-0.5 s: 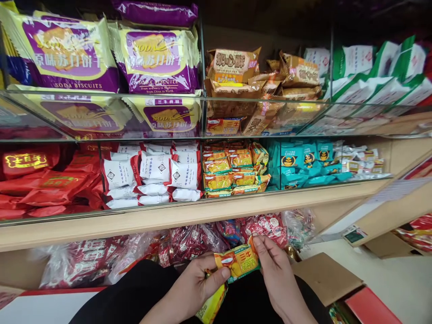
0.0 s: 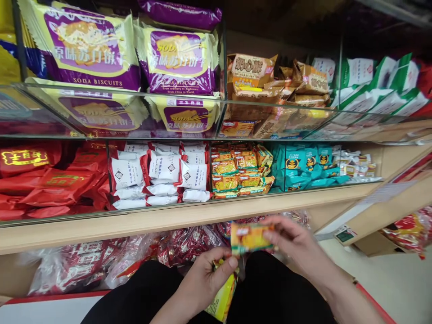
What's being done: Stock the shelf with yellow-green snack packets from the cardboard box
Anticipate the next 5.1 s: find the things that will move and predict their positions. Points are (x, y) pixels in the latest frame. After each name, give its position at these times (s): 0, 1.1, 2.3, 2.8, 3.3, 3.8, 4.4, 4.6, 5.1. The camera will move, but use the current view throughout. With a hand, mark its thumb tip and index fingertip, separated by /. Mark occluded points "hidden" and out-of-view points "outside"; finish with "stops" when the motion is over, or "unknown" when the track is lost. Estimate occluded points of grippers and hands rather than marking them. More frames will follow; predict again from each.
yellow-green snack packet: (221, 265) (225, 277) (213, 256) (225, 252) (220, 252) (233, 251) (226, 263) (222, 255) (236, 238)
yellow-green snack packet: (221, 299) (235, 302) hidden (223, 272) (218, 269) (226, 270) (215, 305) (218, 302) (225, 290)
left hand: (237, 260)/(243, 266) (243, 270)/(249, 276) (200, 227)/(215, 232) (231, 254)/(229, 243) (206, 232)/(212, 237) (213, 237)/(213, 254) (221, 248)/(228, 243) (221, 254)/(229, 236) (229, 247)/(231, 238)
right hand: (267, 230)/(263, 223) (250, 140)/(256, 133) (218, 253)/(220, 240) (229, 263)/(227, 252) (238, 234)/(233, 251) (254, 231)/(255, 250) (247, 287)/(242, 284) (238, 248)/(233, 244) (248, 238)/(245, 228)

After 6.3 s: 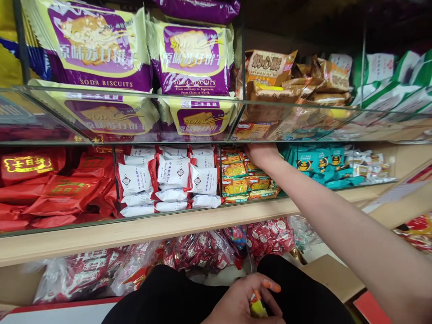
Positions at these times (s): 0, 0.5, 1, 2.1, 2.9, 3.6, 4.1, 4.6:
yellow-green snack packet: (258, 308) (260, 313) (253, 302) (246, 266) (240, 269) (247, 261) (247, 152) hidden
left hand: outside/(280, 292) outside/(284, 297) (259, 273)/(253, 251) (225, 242)/(223, 236) (252, 269)/(238, 242) (228, 243)/(236, 236) (245, 253)/(249, 251) (277, 289)/(273, 285)

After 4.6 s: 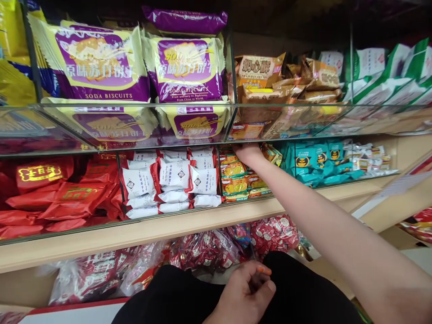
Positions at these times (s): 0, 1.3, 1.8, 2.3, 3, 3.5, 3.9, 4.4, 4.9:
yellow-green snack packet: hidden hidden hidden outside outside (295, 301) (242, 245) (246, 246) (251, 255)
yellow-green snack packet: hidden hidden hidden outside hidden hidden (207, 247) (202, 250) (200, 253)
left hand: (279, 282)/(275, 279) outside/(286, 306) (273, 294)/(275, 286) (266, 290)/(267, 283) (262, 286)/(259, 284) (335, 319)/(286, 235) (225, 249)/(218, 238) (229, 248)/(219, 243) (238, 248)/(224, 247)
right hand: (231, 143)/(234, 127) (229, 141)/(231, 128) (326, 242)/(324, 240) outside outside unknown

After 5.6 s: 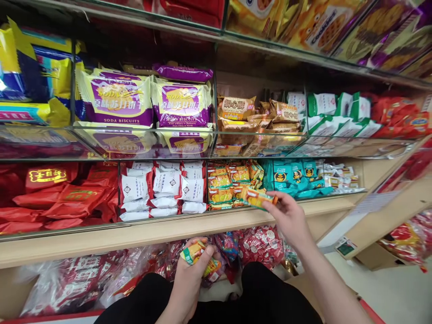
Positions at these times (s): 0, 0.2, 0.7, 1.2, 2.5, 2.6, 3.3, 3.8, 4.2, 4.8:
yellow-green snack packet: (260, 198) (248, 191) (245, 193) (246, 194) (246, 194) (246, 194) (246, 194) (246, 194) hidden hidden
yellow-green snack packet: (201, 259) (205, 262) (212, 258) (222, 254) (231, 269) (227, 275) (265, 189) (246, 181) stops
left hand: (213, 247)/(206, 243) (211, 247)/(210, 247) (213, 257)/(206, 245) (221, 252)/(222, 245) (235, 278)/(228, 245) (240, 282)/(241, 271) (223, 254)/(219, 253) (234, 270)/(230, 267) (242, 209)/(247, 196) (246, 195)/(246, 182)
right hand: (262, 205)/(263, 198) (254, 189)/(255, 182) (253, 194)/(255, 184) (242, 228)/(240, 217) (243, 259)/(244, 264) (237, 266)/(237, 270) (267, 199)/(266, 185) (258, 180)/(249, 175) (257, 180)/(253, 172) (258, 181)/(250, 175)

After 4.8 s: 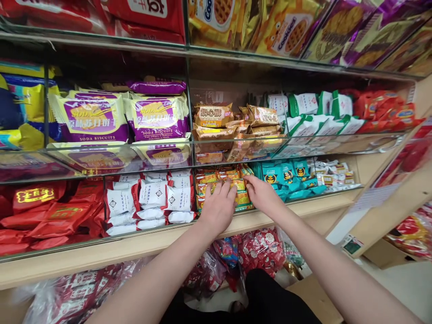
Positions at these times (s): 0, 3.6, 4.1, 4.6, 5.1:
yellow-green snack packet: (239, 185) (234, 199) stops
yellow-green snack packet: hidden hidden (265, 268) (237, 273) (238, 278)
yellow-green snack packet: hidden hidden hidden (231, 296) (240, 309)
yellow-green snack packets: hidden hidden (251, 306) (221, 322) outside
left hand: (236, 200)/(236, 187) outside/(348, 309) (256, 272)/(245, 253) (225, 278)/(220, 263) (226, 277)/(231, 276)

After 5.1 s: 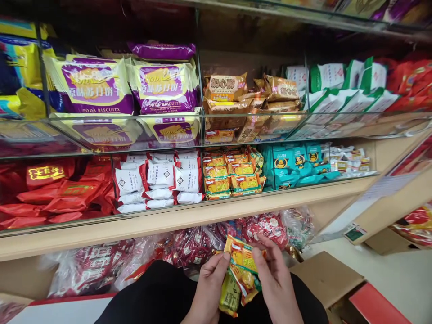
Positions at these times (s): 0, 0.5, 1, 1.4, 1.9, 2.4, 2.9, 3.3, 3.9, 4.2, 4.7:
yellow-green snack packet: (243, 255) (240, 253) (225, 153) hidden hidden hidden hidden hidden hidden hidden hidden
yellow-green snack packet: (246, 281) (244, 280) (246, 272) (251, 275) (244, 263) (223, 239) (227, 249) (224, 249) (251, 260) (247, 244) (249, 156)
yellow-green snack packets: (229, 294) (227, 288) (230, 294) (235, 293) (228, 285) (214, 266) (217, 273) (229, 291) (233, 298) (229, 293) (238, 285)
left hand: (232, 253)/(236, 252) (225, 250)/(231, 253) (231, 258)/(232, 260) (237, 260)/(237, 262) (230, 253)/(229, 254) (210, 238)/(205, 226) (213, 241)/(213, 246) (227, 252)/(231, 257) (246, 277)/(245, 268) (235, 262)/(235, 265) (241, 274)/(242, 273)
right hand: (254, 251)/(254, 238) (248, 254)/(246, 238) (227, 155)/(230, 148) (221, 148)/(223, 141) (215, 149)/(222, 141) (236, 239)/(237, 239) (247, 241)/(241, 242) (245, 243)/(241, 245) (245, 241)/(244, 236) (254, 240)/(250, 231) (243, 152)/(247, 149)

